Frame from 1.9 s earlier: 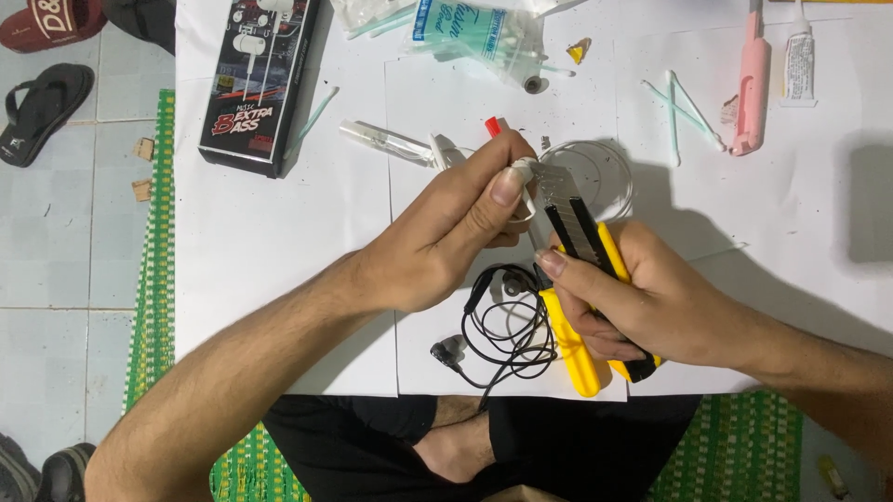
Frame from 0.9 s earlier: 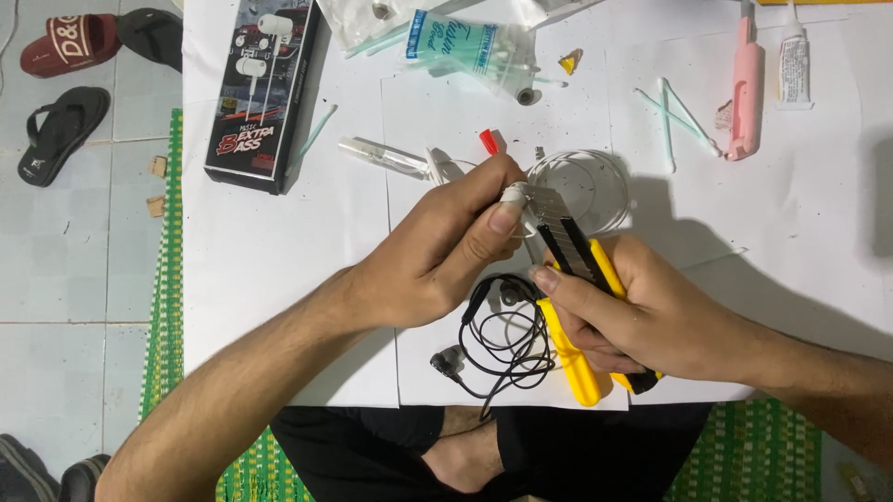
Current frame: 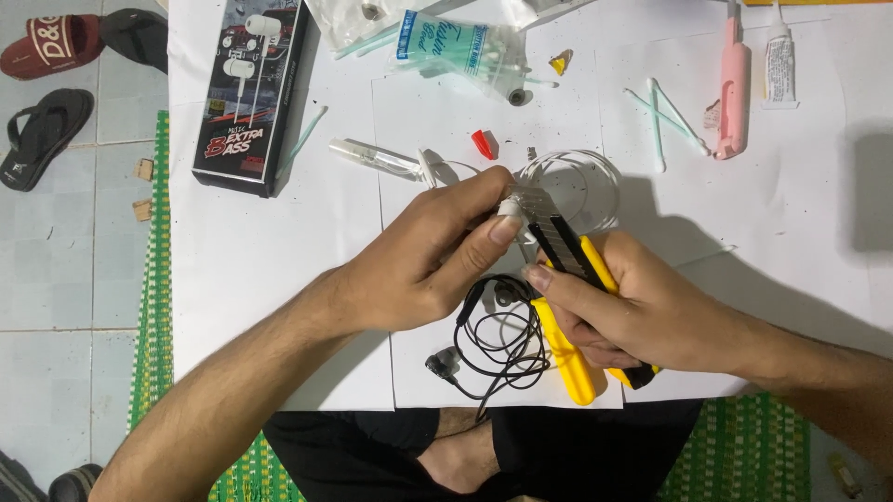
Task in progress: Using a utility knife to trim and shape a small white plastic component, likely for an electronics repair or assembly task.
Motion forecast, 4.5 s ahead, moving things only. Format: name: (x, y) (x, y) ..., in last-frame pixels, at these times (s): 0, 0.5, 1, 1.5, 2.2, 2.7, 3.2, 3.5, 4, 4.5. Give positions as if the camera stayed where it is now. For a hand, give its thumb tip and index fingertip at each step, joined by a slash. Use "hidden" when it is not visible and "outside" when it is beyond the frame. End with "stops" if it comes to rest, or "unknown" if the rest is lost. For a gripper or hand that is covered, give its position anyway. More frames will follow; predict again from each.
white wired earbud: (511, 208) (514, 186) (508, 187) (510, 185) (512, 186) (512, 196) (510, 198) (504, 186) (507, 193) (507, 205)
left hand: (514, 229)/(504, 245) (504, 207)/(550, 178) (492, 197)/(549, 176) (493, 190)/(560, 174) (494, 200)/(540, 172) (508, 216)/(534, 225) (507, 221)/(534, 215) (498, 206)/(525, 215) (508, 217)/(521, 217) (513, 231)/(501, 243)

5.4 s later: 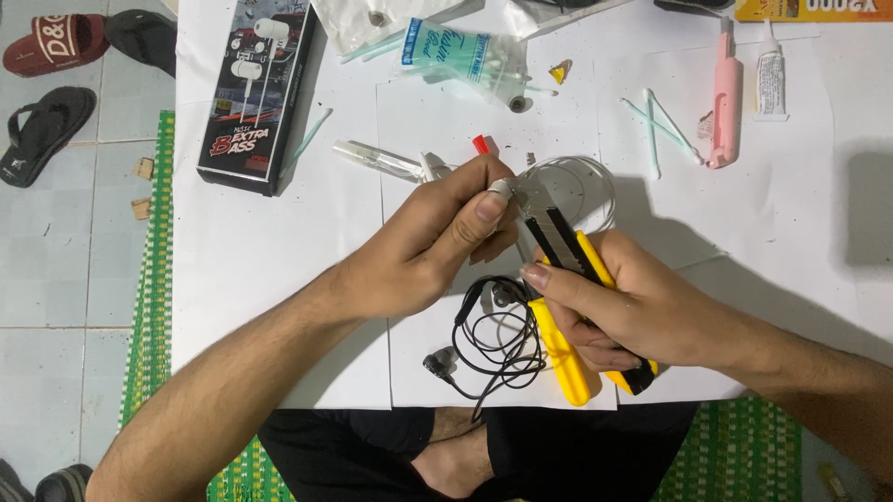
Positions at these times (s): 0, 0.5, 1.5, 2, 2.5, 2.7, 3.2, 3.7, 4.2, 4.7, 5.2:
yellow and black utility knife: (576, 271) (578, 277) (578, 276) (573, 264) (578, 266) (573, 270) (575, 281) (568, 291) (567, 291) (569, 282) (571, 278)
white wired earbud: (501, 190) (505, 201) (507, 206) (508, 192) (513, 190) (509, 195) (506, 211) (493, 227) (490, 234) (500, 233) (500, 214)
left hand: (494, 203)/(507, 232) (507, 222)/(506, 243) (512, 233)/(513, 246) (512, 221)/(510, 234) (507, 218)/(526, 192) (503, 223)/(537, 188) (499, 245)/(525, 210) (490, 264)/(509, 243) (486, 275)/(510, 231) (497, 267)/(528, 233) (491, 240)/(530, 203)
right hand: (539, 286)/(567, 321) (541, 293)/(571, 328) (540, 291)/(572, 327) (538, 278)/(567, 310) (540, 279)/(558, 304) (537, 283)/(567, 309) (540, 296)/(568, 321) (531, 308)/(570, 340) (535, 312)/(543, 325) (539, 303)/(552, 328) (540, 297)/(560, 329)

